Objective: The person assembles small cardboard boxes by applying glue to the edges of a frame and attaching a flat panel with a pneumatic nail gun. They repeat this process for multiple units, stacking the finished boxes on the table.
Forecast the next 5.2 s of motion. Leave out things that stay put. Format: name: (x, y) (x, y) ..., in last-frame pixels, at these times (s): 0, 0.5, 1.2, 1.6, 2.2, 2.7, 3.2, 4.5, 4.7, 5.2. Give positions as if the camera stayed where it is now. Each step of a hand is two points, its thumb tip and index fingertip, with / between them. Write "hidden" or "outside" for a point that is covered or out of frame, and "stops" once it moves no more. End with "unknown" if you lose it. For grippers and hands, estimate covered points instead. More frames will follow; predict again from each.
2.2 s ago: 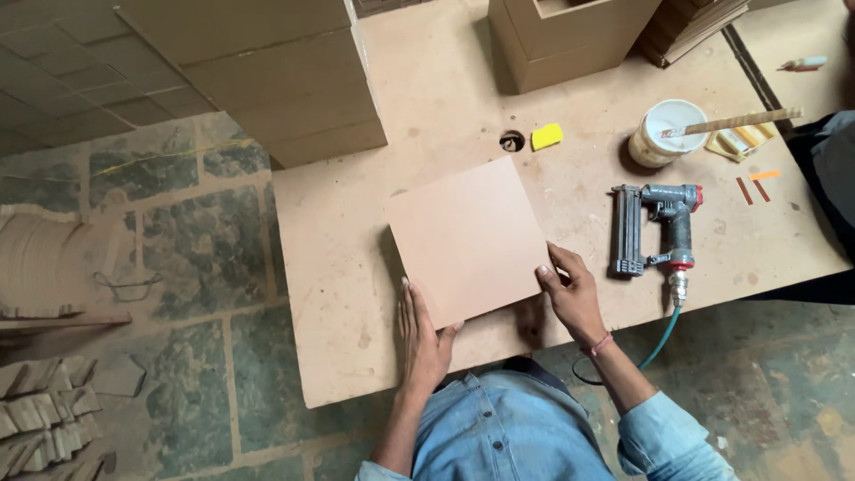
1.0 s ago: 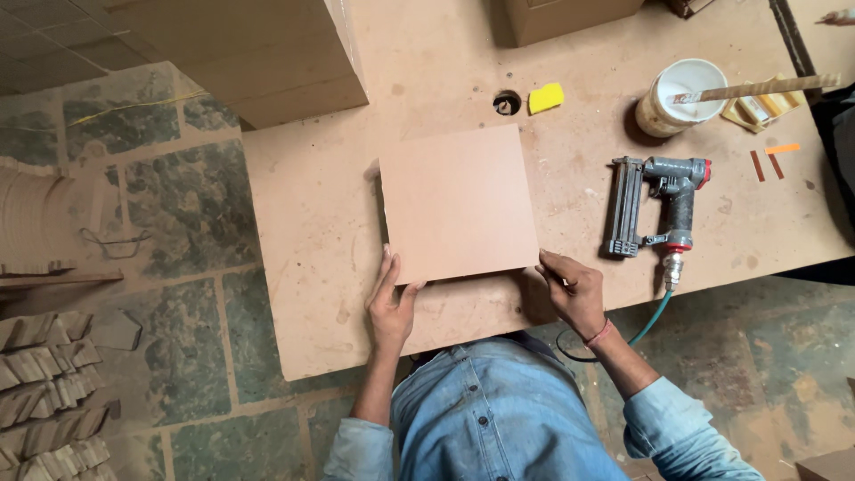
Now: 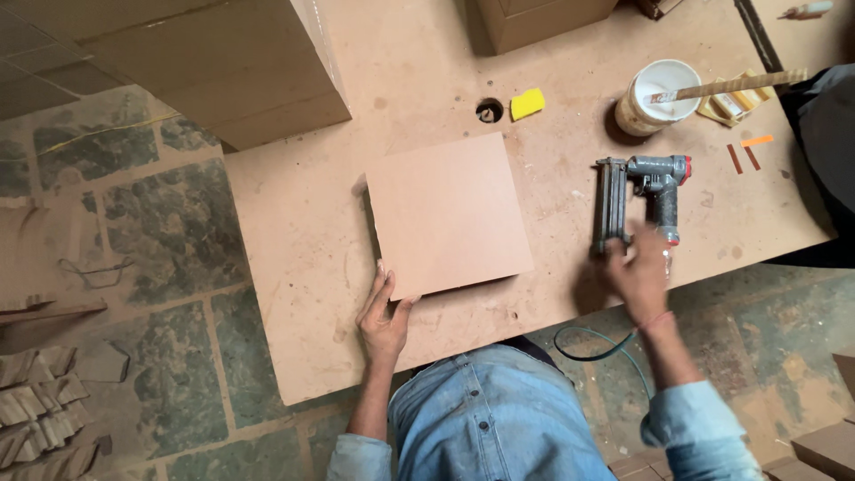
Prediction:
shallow square brown box: (448, 218) (448, 218) (433, 218) (434, 219) (440, 220) (435, 217) (433, 218) (463, 215) stops
gray and red pneumatic nail gun: (645, 192) (641, 211) (559, 308) (552, 310) (501, 320) (448, 324) (433, 326) (567, 328) (561, 330) (504, 322)
left hand: (411, 296)/(391, 272) (412, 295)/(391, 272) (405, 294)/(383, 270) (404, 295)/(383, 271) (401, 297)/(391, 272) (390, 296)/(391, 273) (390, 296)/(391, 272) (408, 279)/(397, 259) stops
right hand: (608, 249)/(626, 226) (650, 246)/(651, 237) (560, 346)/(565, 334) (552, 349)/(561, 341) (510, 359)/(524, 354) (461, 367)/(467, 332) (447, 367)/(453, 338) (554, 366)/(559, 332) (550, 368)/(556, 331) (507, 364)/(516, 354)

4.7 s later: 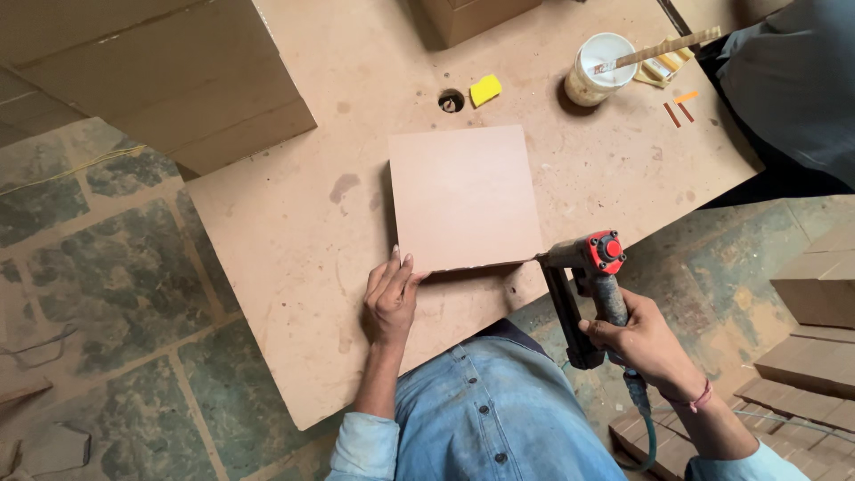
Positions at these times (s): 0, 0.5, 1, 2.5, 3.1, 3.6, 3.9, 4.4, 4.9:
gray and red pneumatic nail gun: (592, 285) (542, 287) (525, 292) (544, 283) (607, 263) (596, 280) (593, 284) (535, 284) (531, 290)
left hand: (421, 274)/(409, 257) (417, 276)/(414, 259) (415, 276)/(416, 260) (428, 174)/(419, 140) (429, 270)/(416, 250) (428, 271)/(418, 250) (427, 271)/(418, 250) (422, 271)/(421, 252) (417, 272)/(423, 252)
right hand: (583, 325)/(578, 291) (544, 331)/(549, 319) (526, 337)/(519, 307) (543, 321)/(537, 294) (600, 302)/(594, 274) (587, 320)/(582, 287) (582, 323)/(580, 294) (535, 330)/(531, 304) (527, 332)/(526, 303)

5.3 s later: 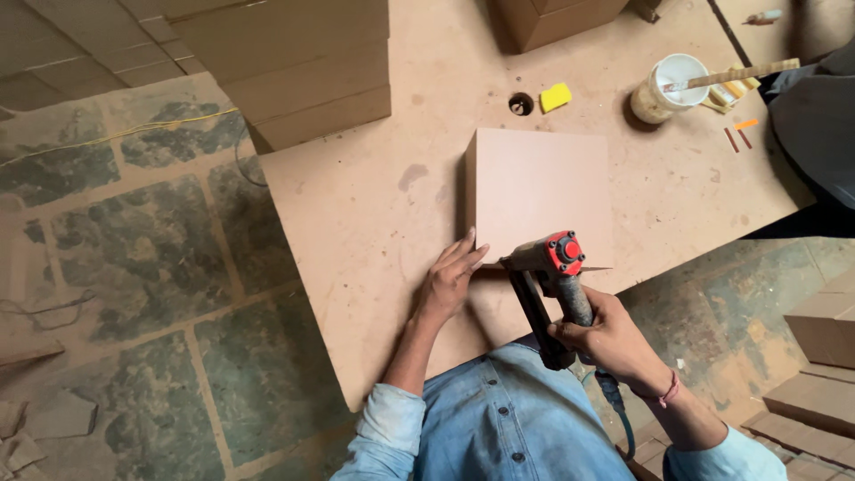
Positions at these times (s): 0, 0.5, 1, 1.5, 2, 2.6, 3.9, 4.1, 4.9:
shallow square brown box: (540, 200) (543, 196) (542, 186) (530, 203) (533, 201) (534, 203) (540, 200) (537, 199) (507, 179)
gray and red pneumatic nail gun: (553, 287) (564, 292) (651, 256) (663, 290) (651, 294) (597, 294) (683, 198) (676, 171) (673, 161)
left hand: (472, 264)/(485, 246) (481, 247)/(485, 233) (479, 211)/(475, 175) (481, 274)/(478, 253) (479, 272)/(481, 252) (476, 270)/(482, 254) (462, 246)/(459, 225) (476, 214)/(461, 194) (443, 258)/(431, 243)
right hand: (555, 329)/(549, 302) (563, 334)/(556, 305) (632, 286)/(632, 276) (651, 326)/(643, 299) (638, 331)/(634, 307) (593, 335)/(591, 320) (686, 204)/(673, 202) (679, 184)/(671, 182) (601, 265)/(578, 228)

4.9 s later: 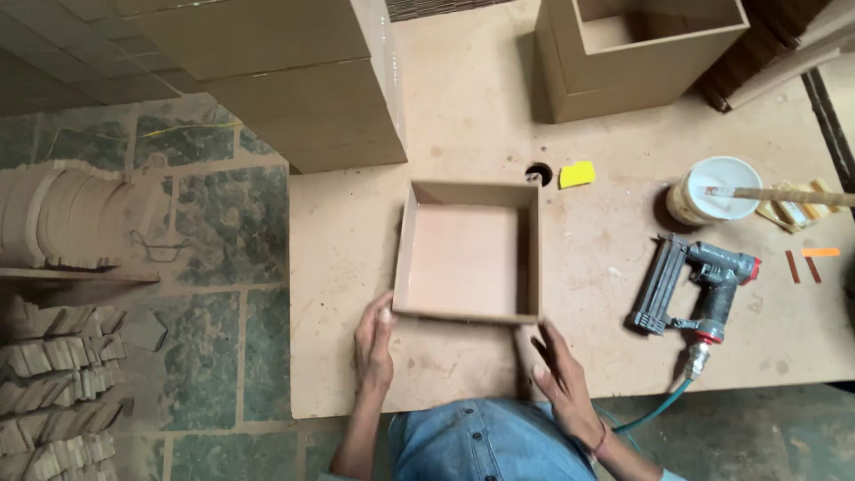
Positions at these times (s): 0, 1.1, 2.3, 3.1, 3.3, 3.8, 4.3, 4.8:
shallow square brown box: (469, 253) (457, 278) (435, 256) (453, 267) (455, 273) (456, 273) (447, 279) (442, 279)
wooden-handled glue brush: (780, 195) (750, 194) (542, 255) (534, 337) (549, 337) (452, 376) (537, 359) (497, 362)
left hand: (380, 310)/(389, 290) (367, 310)/(367, 301) (350, 262)/(350, 244) (397, 322)/(381, 295) (390, 328)/(376, 301) (394, 321)/(399, 258) (457, 347)/(457, 320) (375, 319)/(374, 270)
right hand: (537, 369)/(543, 321) (767, 209)/(767, 206) (559, 278)/(544, 258) (550, 348)/(539, 326) (561, 359)/(553, 331) (492, 399)/(479, 359) (549, 376)/(551, 348) (518, 385)/(509, 343)

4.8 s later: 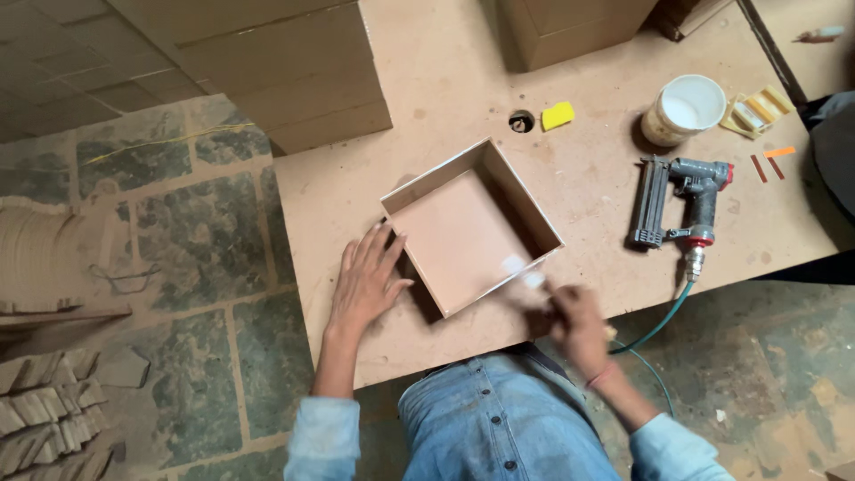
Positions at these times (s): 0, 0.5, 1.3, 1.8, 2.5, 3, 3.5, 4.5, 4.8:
shallow square brown box: (470, 228) (487, 229) (498, 223) (498, 223) (498, 223) (498, 223) (496, 224) (493, 225) (488, 230)
wooden-handled glue brush: (545, 287) (578, 288) (508, 314) (667, 260) (752, 89) stops
flat square brown panel: hidden hidden hidden hidden outside outside (513, 207) (493, 219) (490, 224)
left hand: (407, 283)/(401, 232) (475, 297)/(453, 254) (411, 289)/(405, 271) (425, 287)/(411, 270) (404, 292)/(382, 285) (448, 260)/(427, 242) (512, 301)/(444, 247) (479, 298)/(433, 250) (461, 305)/(436, 276)
right hand: (555, 320)/(541, 280) (576, 313)/(576, 287) (536, 348)/(523, 311) (664, 296)/(664, 263) outside outside (591, 226)/(589, 202) (570, 252)/(572, 228) (576, 275)/(574, 257)

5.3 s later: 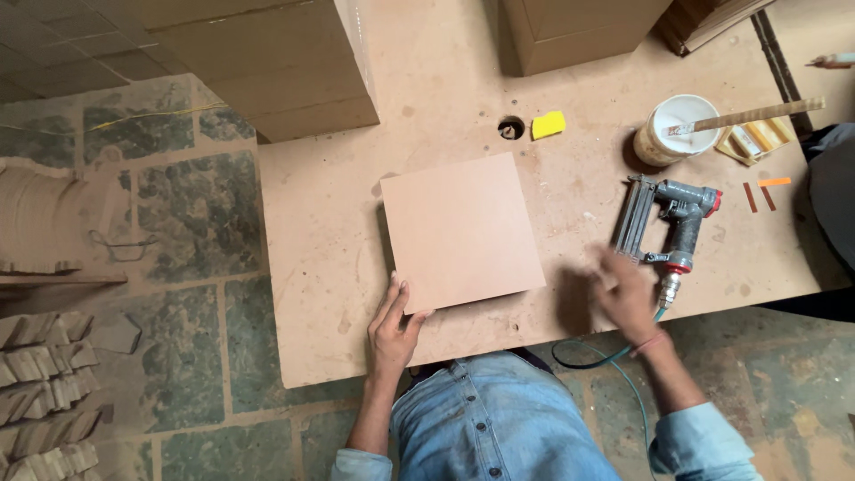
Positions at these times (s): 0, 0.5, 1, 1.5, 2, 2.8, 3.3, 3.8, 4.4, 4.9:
shallow square brown box: (460, 238) (457, 239) (450, 237) (443, 236) (443, 236) (444, 232) (450, 230) (474, 232) stops
gray and red pneumatic nail gun: (668, 218) (664, 228) (586, 322) (562, 326) (513, 329) (452, 335) (487, 339) (588, 314) (583, 350) (533, 344)
flat square brown panel: (462, 232) (460, 234) (453, 233) (448, 232) (450, 231) (453, 227) (455, 226) (477, 228) stops
left hand: (426, 311)/(405, 281) (425, 312)/(404, 284) (421, 311)/(399, 282) (419, 309)/(398, 280) (418, 308)/(400, 279) (408, 308)/(406, 278) (407, 240)/(401, 213) (430, 291)/(416, 256) (433, 292)/(420, 268) (430, 291)/(422, 268)
right hand: (595, 275)/(602, 249) (659, 247)/(665, 243) (580, 355)/(583, 352) (550, 360)/(561, 356) (509, 366)/(516, 340) (452, 374)/(459, 340) (486, 369)/(495, 363) (571, 337)/(578, 327) (562, 377)/(573, 357) (519, 379)/(529, 348)

